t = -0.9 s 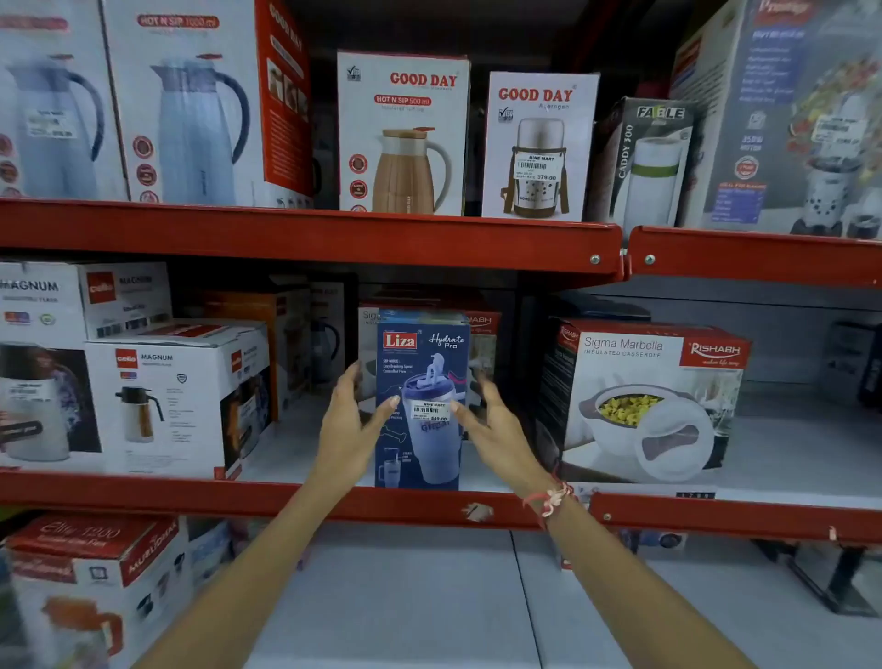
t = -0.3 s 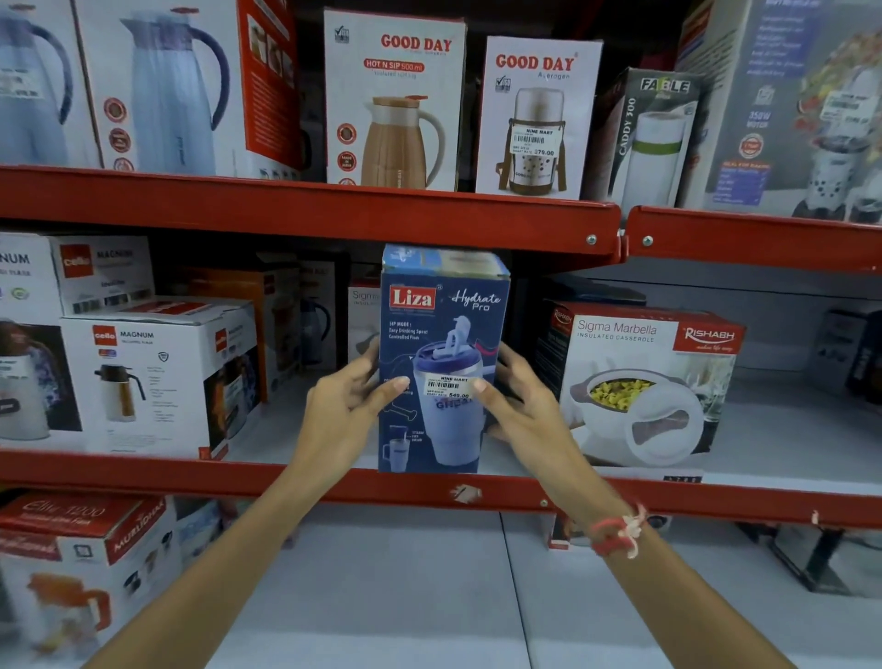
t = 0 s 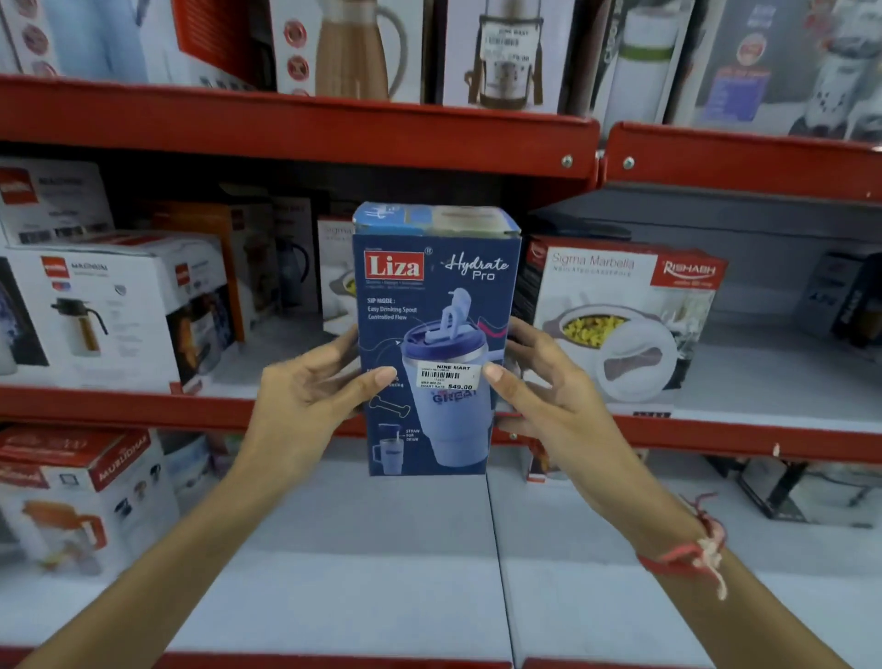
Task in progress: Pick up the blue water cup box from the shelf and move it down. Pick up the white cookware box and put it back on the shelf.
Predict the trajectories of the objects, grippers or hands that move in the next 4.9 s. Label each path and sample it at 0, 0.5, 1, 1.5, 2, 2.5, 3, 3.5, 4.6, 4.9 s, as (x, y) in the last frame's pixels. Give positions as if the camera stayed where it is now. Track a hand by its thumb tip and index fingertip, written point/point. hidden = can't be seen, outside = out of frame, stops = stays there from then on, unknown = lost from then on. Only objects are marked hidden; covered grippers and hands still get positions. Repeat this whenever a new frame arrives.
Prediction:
blue Liza water cup box: (433, 352) (474, 532) (486, 563) (483, 529) stops
white Rishabh casserole box: (617, 328) (617, 328) (617, 328) (617, 328) (617, 328) (607, 325) (571, 326) (503, 335) (387, 316) (386, 317)
left hand: (386, 378)/(389, 327) (424, 577)/(422, 521) (448, 594)/(434, 551) (437, 596)/(429, 542) (514, 333)/(505, 311) (548, 311)/(529, 301) (468, 303)/(474, 297) (395, 314)/(413, 308) (334, 330)/(324, 308) (327, 343)/(286, 312)
right hand: (491, 368)/(492, 313) (522, 554)/(519, 498) (505, 588)/(519, 552) (545, 582)/(527, 526) (653, 346)/(661, 324) (668, 318)/(663, 311) (667, 320)/(658, 287) (600, 327)/(601, 286) (446, 329)/(471, 297) (457, 348)/(483, 317)

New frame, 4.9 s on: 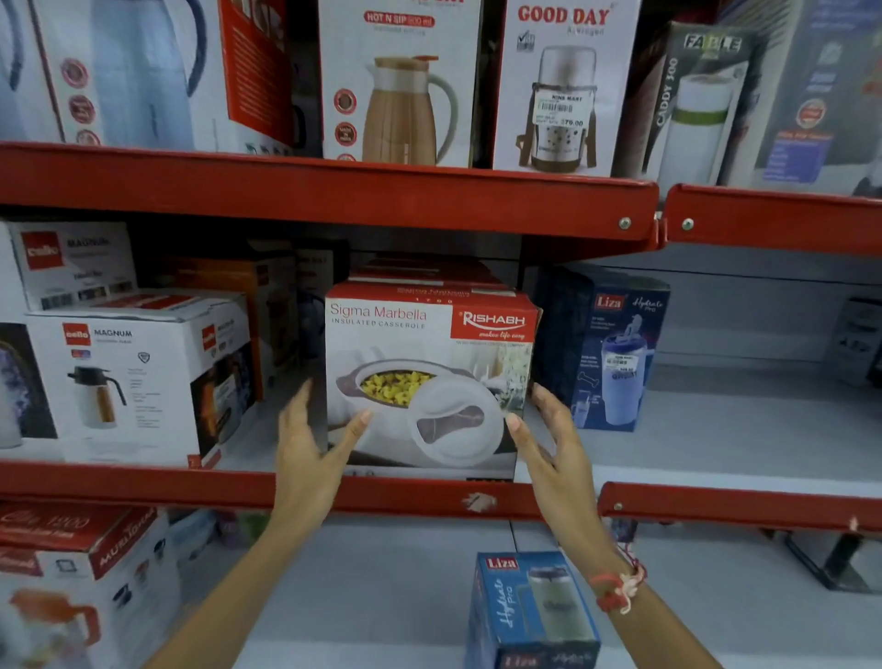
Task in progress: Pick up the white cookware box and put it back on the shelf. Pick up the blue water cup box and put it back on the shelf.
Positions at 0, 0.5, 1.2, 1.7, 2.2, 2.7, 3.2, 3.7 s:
blue Liza water cup box: (532, 624) (532, 624) outside (735, 493) (755, 400) (687, 388) (669, 392) (666, 392)
left hand: (366, 414)/(319, 378) (468, 650)/(467, 622) outside/(540, 622) (657, 506)/(636, 415) (691, 415)/(674, 334) (655, 417)/(629, 355) (640, 386)/(617, 349) (639, 385)/(613, 348)
right hand: (509, 419)/(531, 382) (588, 643)/(608, 589) outside/(632, 632) (810, 495)/(764, 418) (818, 408)/(783, 345) (714, 410)/(708, 372) (702, 375)/(695, 356) (699, 374)/(697, 354)

